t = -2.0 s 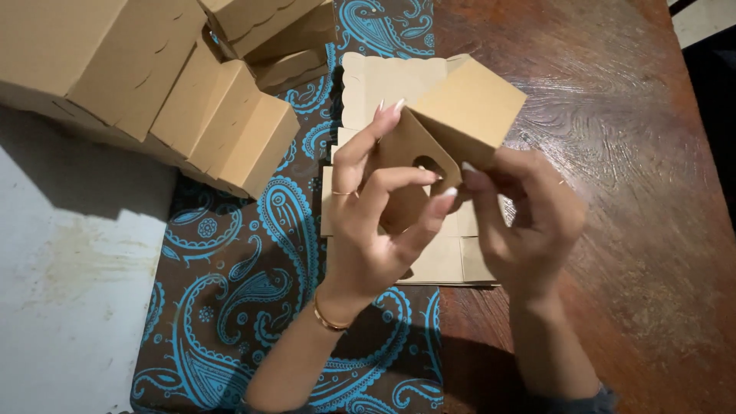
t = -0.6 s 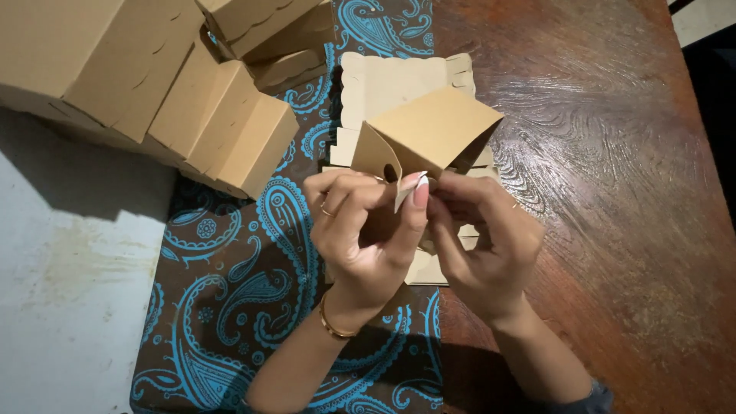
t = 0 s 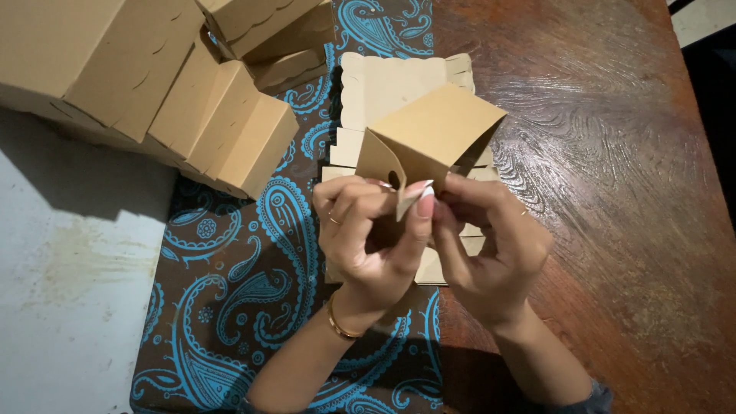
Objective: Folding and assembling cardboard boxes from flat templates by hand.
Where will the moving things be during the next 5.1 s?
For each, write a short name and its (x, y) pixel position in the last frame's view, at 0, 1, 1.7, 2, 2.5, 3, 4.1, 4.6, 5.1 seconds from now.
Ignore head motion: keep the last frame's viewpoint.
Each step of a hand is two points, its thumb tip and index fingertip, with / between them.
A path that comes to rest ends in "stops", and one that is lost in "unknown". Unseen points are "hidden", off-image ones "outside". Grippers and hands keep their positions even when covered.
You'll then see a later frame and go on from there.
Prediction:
brown cardboard box with scalloped lid: (430, 155) (435, 163) (437, 160) (439, 163) (447, 172) (447, 172) (391, 188) (399, 200) (417, 162)
left hand: (427, 199)/(412, 205) (413, 194)/(402, 204) (430, 196)/(409, 204) (417, 208)/(425, 205) (431, 214)/(422, 205) (436, 206)/(440, 155) (308, 121)/(313, 102) (310, 140)/(320, 100) (320, 160)/(353, 122)
right hand: (437, 201)/(447, 182) (438, 205)/(448, 193) (450, 195)/(457, 191) (469, 186)/(475, 179) (465, 195)/(471, 186) (457, 197)/(461, 184) (488, 170)/(489, 125) (474, 198)/(455, 168) (493, 207)/(543, 138)

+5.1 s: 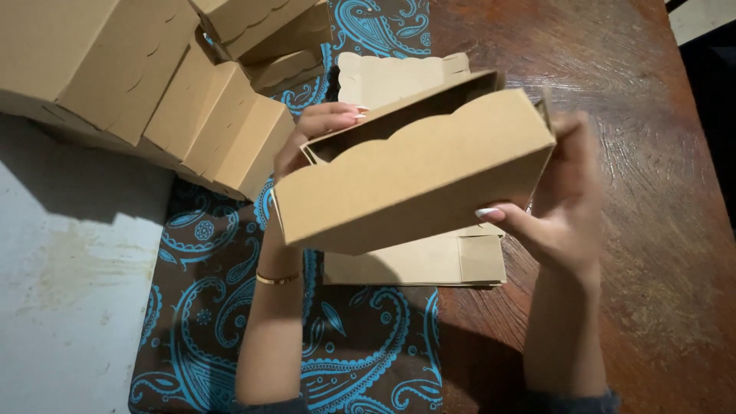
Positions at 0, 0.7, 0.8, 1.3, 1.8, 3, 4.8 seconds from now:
brown cardboard box with scalloped lid: (414, 163) (432, 173) (437, 173) (425, 189) (423, 195) (418, 174) (231, 18)
left hand: (316, 162)/(350, 124) (372, 169)/(383, 98) (356, 151)/(368, 100) (376, 198)/(358, 131) (375, 199)/(367, 132) (355, 144)/(362, 109) (108, 166)/(112, 151)
right hand: (490, 208)/(540, 139) (524, 145)/(511, 111) (529, 138)/(507, 108) (497, 165)/(493, 122) (507, 177)/(497, 131) (497, 153)/(481, 116) (279, 43)/(280, 13)

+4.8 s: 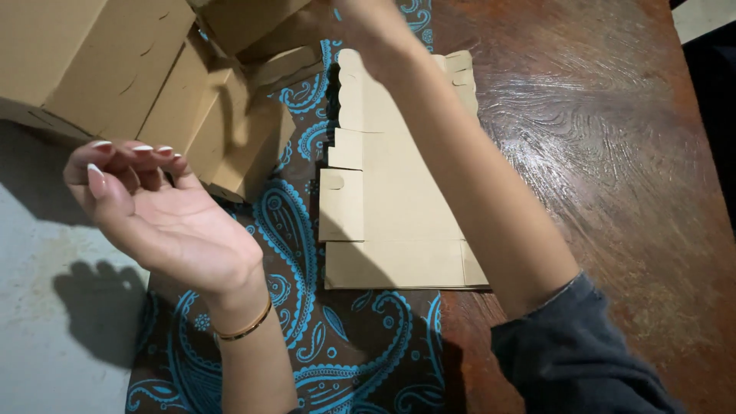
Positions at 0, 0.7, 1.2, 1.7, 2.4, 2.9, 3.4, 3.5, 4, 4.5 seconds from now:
die-cut cardboard box template: (397, 184) (397, 184) (397, 184) (397, 184) (418, 171) (423, 165) (418, 163) (416, 150) (603, 106) (543, 142)
left hand: (100, 179)/(104, 162) (114, 201)/(130, 182) (433, 250)/(430, 209) (404, 295)/(413, 244) (404, 259)/(403, 258) (377, 242)/(376, 232) (377, 253)/(322, 167) (378, 249)/(330, 169) (378, 247)/(339, 177) (375, 247)/(339, 177)
right hand: (278, 42)/(279, 10) (354, 240)/(352, 201) (411, 295)/(407, 242) (432, 285)/(423, 243) (447, 255)/(445, 255) (456, 245)/(446, 242) (473, 245)/(444, 228) (491, 239)/(471, 213) (625, 189)/(618, 180) (586, 227)/(564, 209)

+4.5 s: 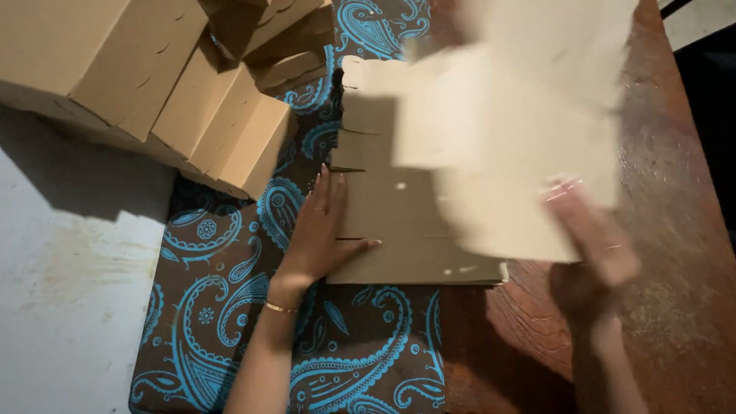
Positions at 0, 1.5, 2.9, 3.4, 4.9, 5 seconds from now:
die-cut cardboard box template: (529, 127) (417, 215) (406, 209) (420, 215) (412, 189) (412, 191)
left hand: (375, 244)/(341, 175) (372, 325)/(333, 282) (388, 330)/(384, 280) (406, 344)/(400, 297) (385, 284)/(398, 271) (382, 291)/(394, 273)
right hand: (578, 220)/(556, 202) (500, 322)/(557, 291) (440, 332)/(432, 308) (471, 308)/(514, 279) (440, 281)/(430, 274) (446, 290)/(427, 283)

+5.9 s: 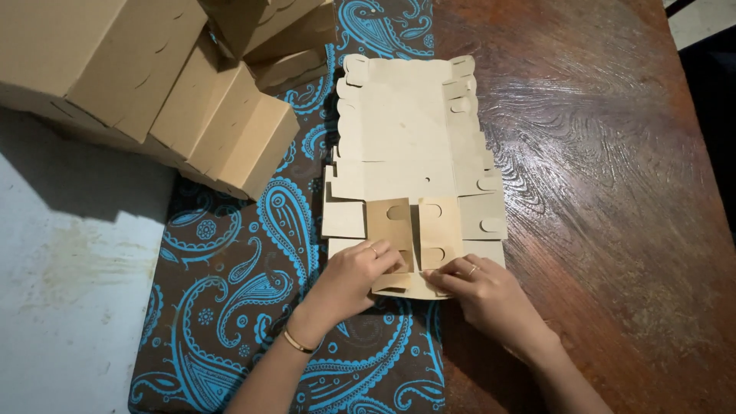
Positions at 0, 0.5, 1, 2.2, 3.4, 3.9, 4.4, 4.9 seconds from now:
die-cut cardboard box template: (409, 190) (393, 201) (398, 201) (394, 191) (398, 189) (400, 179) (400, 185) (422, 214)
left hand: (369, 281)/(392, 271) (389, 266)/(393, 264) (394, 263)/(375, 252) (407, 290)/(409, 274) (396, 284)/(387, 284) (394, 277)/(362, 240) (405, 277)/(337, 192) (411, 276)/(386, 196)
right hand: (452, 281)/(427, 277) (460, 275)/(437, 265) (471, 269)/(472, 262) (442, 275)/(442, 248) (436, 271)/(447, 274) (460, 258)/(461, 245) (448, 267)/(478, 207) (457, 268)/(491, 201)

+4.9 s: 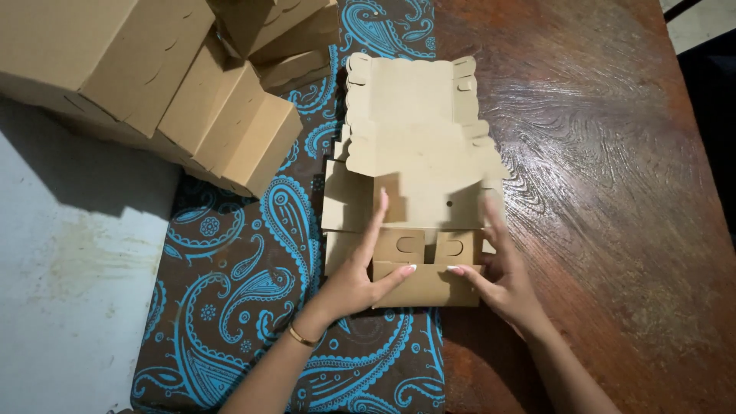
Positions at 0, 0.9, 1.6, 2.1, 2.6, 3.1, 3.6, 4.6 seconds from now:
die-cut cardboard box template: (423, 213) (429, 213) (435, 201) (427, 224) (413, 201) (432, 213) (434, 237) (419, 220)
left hand: (412, 273)/(388, 194) (416, 302)/(415, 239) (415, 288)/(406, 262) (413, 293)/(404, 270) (388, 249)/(344, 221) (405, 271)/(368, 204) (410, 283)/(389, 203) (409, 292)/(383, 198)
right hand: (457, 267)/(491, 200) (462, 261)/(456, 228) (469, 256)/(451, 235) (457, 262)/(429, 257) (485, 266)/(488, 226) (477, 265)/(499, 210) (459, 287)/(492, 212) (459, 279)/(465, 235)

